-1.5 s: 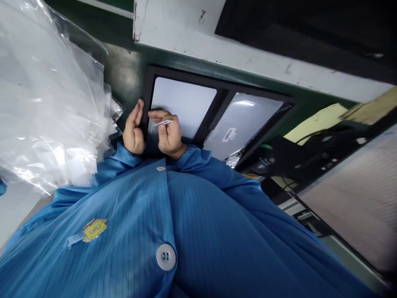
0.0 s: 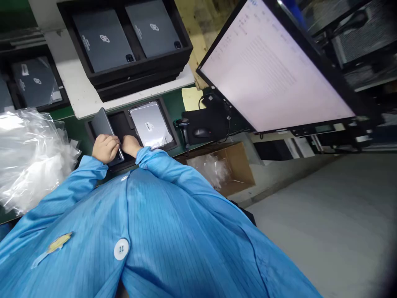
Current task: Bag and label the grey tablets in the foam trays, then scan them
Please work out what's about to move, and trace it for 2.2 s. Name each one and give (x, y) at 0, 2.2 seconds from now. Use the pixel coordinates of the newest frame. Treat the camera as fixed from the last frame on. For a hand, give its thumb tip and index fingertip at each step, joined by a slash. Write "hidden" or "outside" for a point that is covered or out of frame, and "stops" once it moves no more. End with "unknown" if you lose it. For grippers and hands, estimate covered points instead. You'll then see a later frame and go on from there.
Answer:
grey tablet: (108, 135) (115, 140)
right hand: (120, 145)/(121, 146) (154, 128)/(156, 130)

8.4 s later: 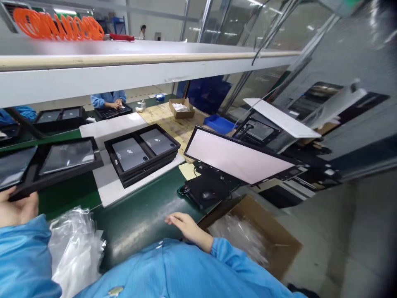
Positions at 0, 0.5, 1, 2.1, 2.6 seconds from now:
black foam tray: hidden (139, 202) (159, 228) (151, 219) (151, 219)
grey tablet: hidden (115, 208) (141, 240) (135, 229) (135, 229)
grey tablet: hidden (165, 189) (175, 214) (164, 207) (164, 207)
black barcode scanner: (186, 193) (186, 193) (186, 193) hidden (129, 217)
clear plastic bag: hidden (117, 209) (142, 241) (135, 231) (135, 231)
clear plastic bag: hidden (167, 190) (176, 214) (164, 208) (164, 208)
white barcode label: hidden (108, 186) (134, 225) (123, 219) (123, 219)
white barcode label: hidden (151, 171) (163, 203) (154, 200) (154, 200)
right hand: (170, 217)/(165, 221) (184, 193)/(177, 187) (188, 212)/(185, 210) unknown

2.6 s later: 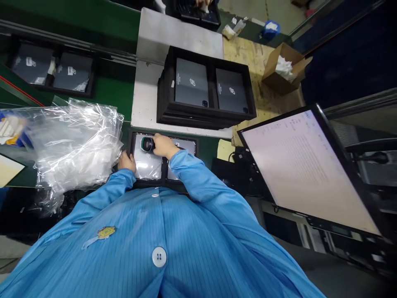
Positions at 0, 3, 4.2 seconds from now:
black barcode scanner: (149, 144) (196, 152) (214, 165)
right hand: (156, 150)/(154, 145) (199, 159)/(198, 154) (221, 169)/(226, 167)

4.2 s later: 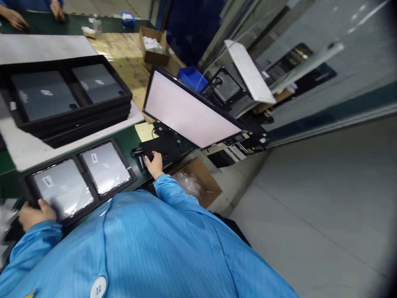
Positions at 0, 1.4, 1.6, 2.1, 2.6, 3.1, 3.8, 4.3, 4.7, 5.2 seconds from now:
black computer mouse: (163, 155) (161, 155) (162, 154) (161, 163) stops
clear plastic bag: (63, 190) (63, 190) (63, 190) (65, 190) (49, 197) (47, 198) (45, 203) (5, 222) hidden hidden
white barcode label: (48, 181) (48, 181) (48, 181) (48, 181) (48, 191) (41, 188) stops
right hand: (146, 156)/(151, 152) (156, 155)/(167, 149) (148, 157)/(155, 148) (116, 180)/(115, 181) (60, 189)/(65, 189) (58, 185)/(59, 189) (55, 187)/(58, 188) (56, 188)/(60, 189) (57, 186)/(62, 186) (57, 187)/(62, 187)

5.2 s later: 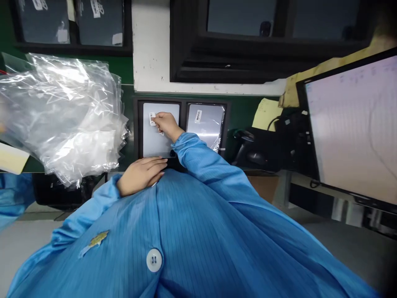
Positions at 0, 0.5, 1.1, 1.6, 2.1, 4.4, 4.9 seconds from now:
grey tablet: (161, 130) (161, 130) (161, 130) (161, 130) (155, 120) (164, 126) (164, 126)
clear plastic bag: (205, 128) (205, 128) (205, 128) (205, 128) (205, 128) (99, 129) hidden
white barcode label: (153, 119) (152, 120) (152, 120) (191, 130) hidden hidden hidden
white barcode label: (198, 116) (198, 116) (198, 116) (198, 116) (198, 116) (211, 122) (239, 145)
left hand: (158, 170)/(162, 163) (152, 147)/(148, 132) (152, 146)/(148, 131) (178, 145)/(178, 143) (172, 141)/(168, 138) (108, 147)/(95, 135) (209, 152)/(213, 147)
right hand: (150, 119)/(156, 122) (150, 121)/(155, 124) (149, 120)/(156, 124) (186, 128)/(189, 135) (165, 132)/(163, 136) (204, 124)/(209, 129) (231, 146)/(230, 153)

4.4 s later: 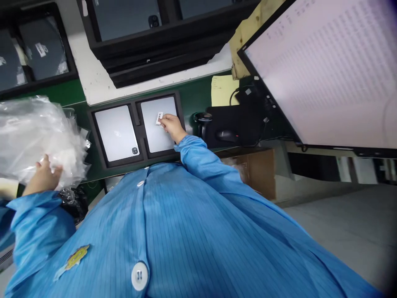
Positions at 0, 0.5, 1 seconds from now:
white barcode label: (159, 118) (186, 131) (189, 130)
left hand: (68, 162)/(59, 155) (172, 144)/(177, 139) (179, 136)/(179, 139)
right hand: (158, 120)/(163, 124) (183, 134)/(187, 140) (184, 130)/(190, 138)

